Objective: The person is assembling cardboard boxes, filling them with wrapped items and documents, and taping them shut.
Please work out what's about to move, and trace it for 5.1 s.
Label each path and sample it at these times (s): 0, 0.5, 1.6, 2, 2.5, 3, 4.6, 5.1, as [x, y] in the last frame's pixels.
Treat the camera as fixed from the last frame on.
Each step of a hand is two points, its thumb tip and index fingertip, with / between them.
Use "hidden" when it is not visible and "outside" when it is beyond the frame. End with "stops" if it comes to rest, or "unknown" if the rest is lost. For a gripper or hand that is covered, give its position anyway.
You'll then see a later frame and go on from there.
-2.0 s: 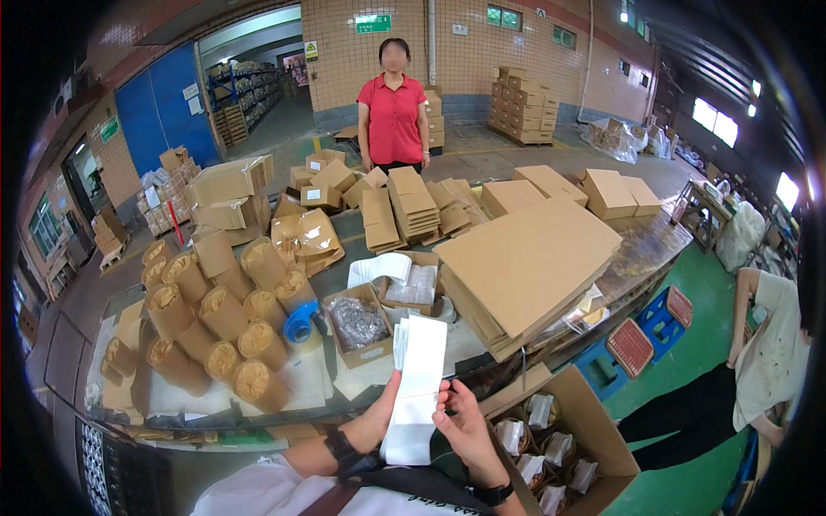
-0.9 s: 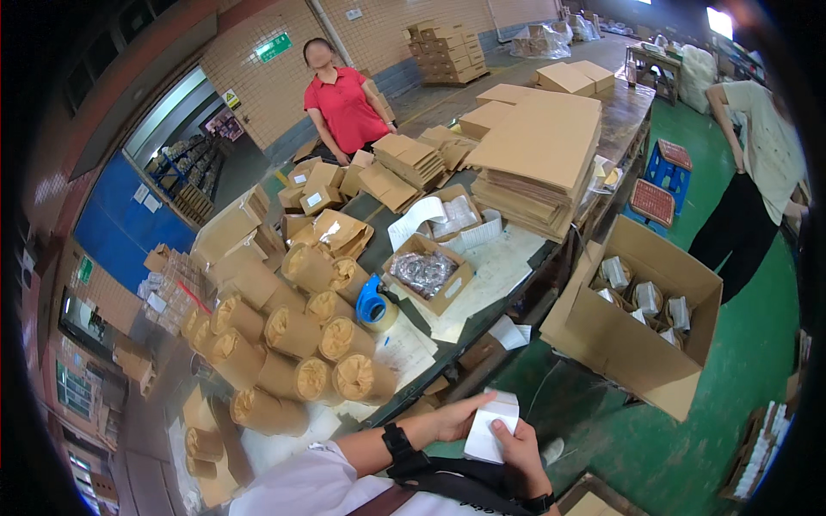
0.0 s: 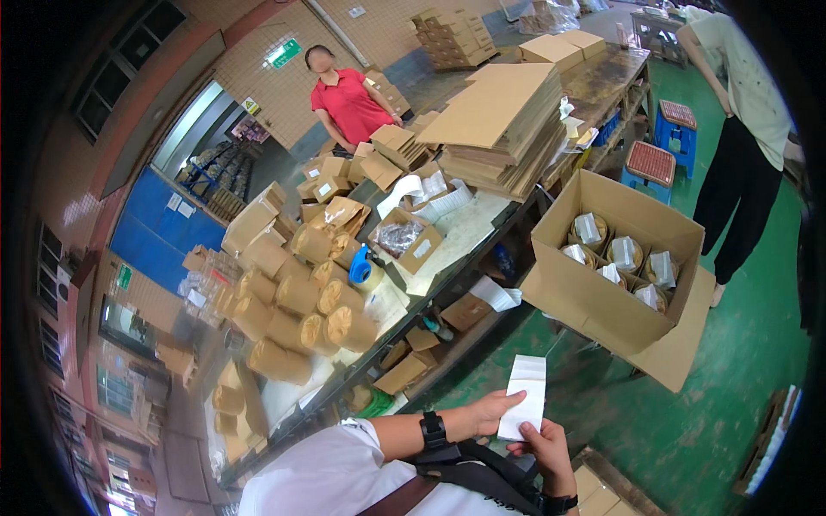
stack of white paper slips: [523, 399] [494, 398] [467, 393] [464, 398] [479, 357] [446, 389] hidden hidden
left hand: [525, 392]/[536, 399] [500, 393]/[500, 398] [478, 380]/[471, 386] [469, 381]/[458, 389] [479, 360]/[480, 359] [447, 378]/[445, 378] [466, 388]/[466, 386] [425, 263]/[424, 265]
right hand: [525, 423]/[518, 425] [592, 409]/[580, 415] [595, 442]/[590, 448] [603, 360]/[599, 366] [603, 466]/[600, 469] [572, 490]/[571, 490] [609, 327]/[624, 304] [612, 299]/[618, 294]

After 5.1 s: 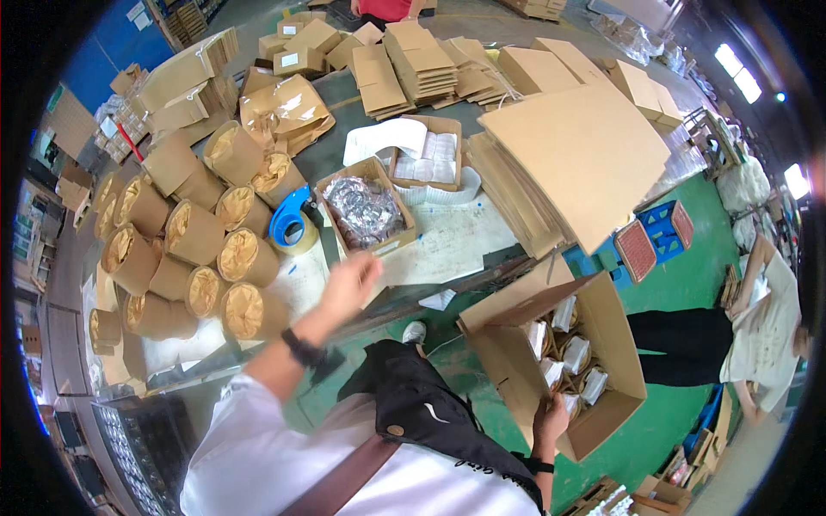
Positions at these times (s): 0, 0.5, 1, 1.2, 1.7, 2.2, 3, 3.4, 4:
bunch of small clear bags with rings: hidden [358, 214] [321, 236] [318, 260] [322, 246] [342, 250] [545, 324] [549, 334] [558, 343]
small clear bag with ring: hidden hidden hidden hidden hidden hidden [578, 322] [559, 313] [557, 311]
left hand: [382, 273]/[377, 270] [376, 233]/[373, 224] [318, 225]/[318, 219] [308, 248]/[312, 240] [307, 245]/[312, 230] [333, 242]/[338, 222] [558, 327]/[558, 324] [557, 331]/[552, 330] [566, 340]/[560, 339]
right hand: [545, 398]/[552, 396] [550, 374]/[557, 357] [364, 206]/[369, 201] [352, 219]/[364, 202] [370, 196]/[375, 186] [365, 200]/[368, 189] [590, 330]/[585, 333] [568, 317]/[568, 324] [577, 346]/[570, 350]

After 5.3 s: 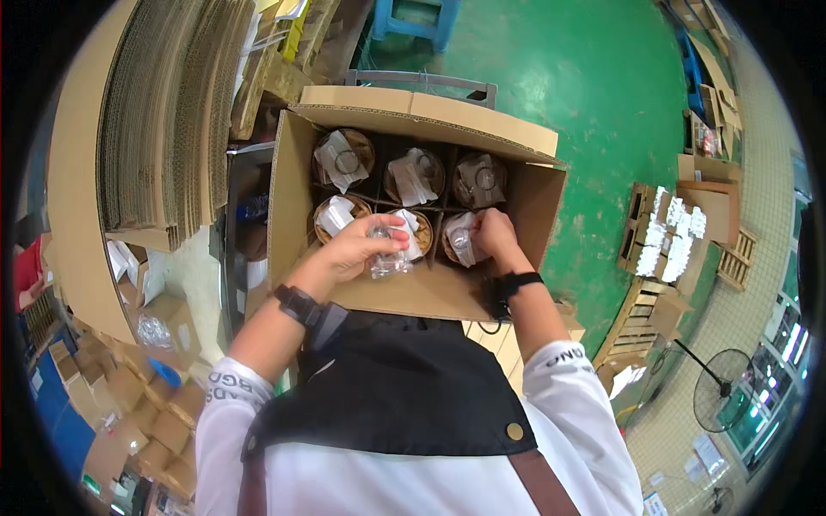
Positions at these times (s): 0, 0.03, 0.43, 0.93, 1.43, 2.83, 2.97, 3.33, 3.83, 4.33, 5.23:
blue tape dispenser: [164, 372] [164, 372] [164, 372] [164, 372] [164, 372] [164, 372] [164, 372] [164, 372] [164, 372] [164, 372] [197, 382]
flat cardboard sheet: [80, 174] [80, 174] [80, 174] [80, 174] [80, 174] [415, 226] [416, 203] [405, 189] [405, 189] hidden hidden
bunch of small clear bags with rings: [391, 252] [388, 252] [356, 263] [332, 303] [192, 355] hidden hidden hidden hidden hidden hidden
small clear bag with ring: hidden hidden [395, 229] [380, 249] hidden hidden hidden hidden hidden hidden hidden
left hand: [395, 244]/[399, 226] [392, 245]/[397, 223] [373, 247]/[368, 234] [347, 283]/[337, 247] [195, 361]/[173, 350] [317, 288]/[320, 262] [386, 272]/[395, 224] [376, 234]/[370, 194] [384, 250]/[353, 223] [373, 219]/[358, 198] [252, 243]/[244, 229]
right hand: [466, 225]/[469, 220] [469, 223]/[474, 216] [397, 231]/[402, 230] [345, 223]/[347, 223] [353, 220]/[347, 197] [532, 283]/[529, 269] [501, 252]/[508, 244] [544, 247]/[562, 225] [461, 241]/[444, 226] [427, 204]/[435, 154] [232, 391]/[207, 382]

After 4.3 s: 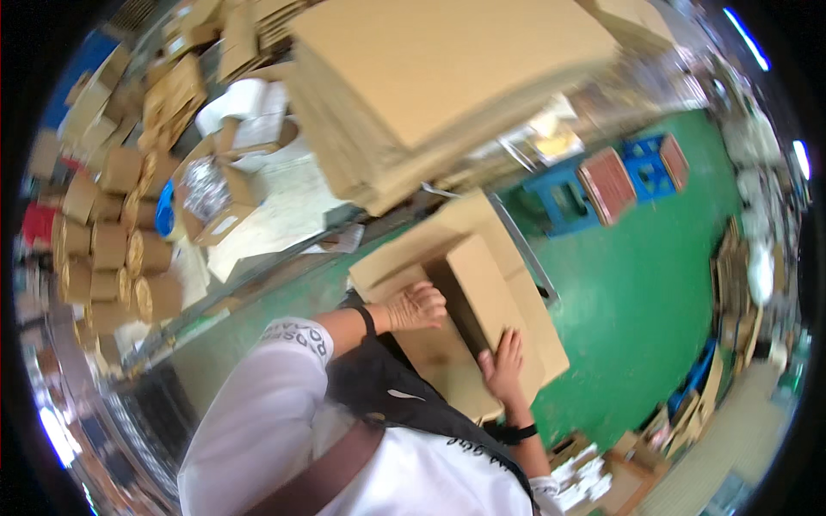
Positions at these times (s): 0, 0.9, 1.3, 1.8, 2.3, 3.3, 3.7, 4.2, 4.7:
blue tape dispenser: [167, 210] [189, 241] [178, 270] [504, 404] [481, 371] [448, 301] [452, 310] [507, 418] [543, 436]
left hand: [440, 324]/[449, 304] [345, 228]/[353, 214] [382, 257]/[394, 245] [440, 311]/[457, 305] [472, 330]/[471, 335] [433, 251]/[425, 252] [462, 255]/[459, 257] [476, 361]/[497, 347] [494, 436]/[506, 425]
right hand: [482, 354]/[514, 333] [206, 284]/[197, 251] [205, 299]/[205, 285] [522, 411]/[512, 420] [492, 382]/[492, 393] [458, 308]/[467, 334] [465, 320]/[455, 332] [512, 416]/[512, 425] [543, 436]/[537, 435]

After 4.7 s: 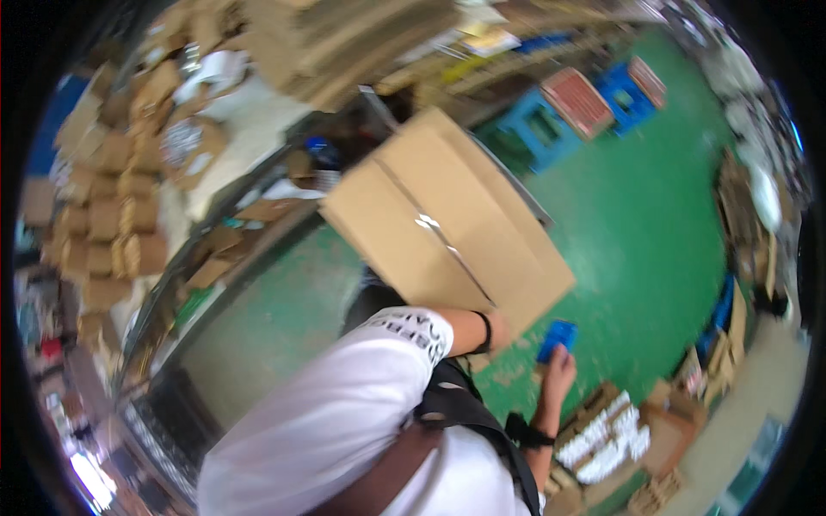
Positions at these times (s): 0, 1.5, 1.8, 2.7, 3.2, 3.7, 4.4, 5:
large cardboard carton: [436, 232] [410, 230] [404, 240] [288, 423] [236, 454] [266, 477] [302, 441] [309, 450]
left hand: [501, 360]/[515, 347] [471, 140]/[457, 148] [491, 160]/[468, 162] [334, 411]/[338, 408] [261, 451]/[261, 450] [274, 460]/[275, 461] [290, 415]/[296, 413] [286, 410]/[286, 405]
right hand: [558, 346]/[552, 349] [425, 309]/[413, 300] [406, 308]/[398, 284] [278, 473]/[281, 459] [231, 492]/[230, 479] [278, 512]/[275, 503] [313, 479]/[312, 472] [310, 483]/[313, 482]

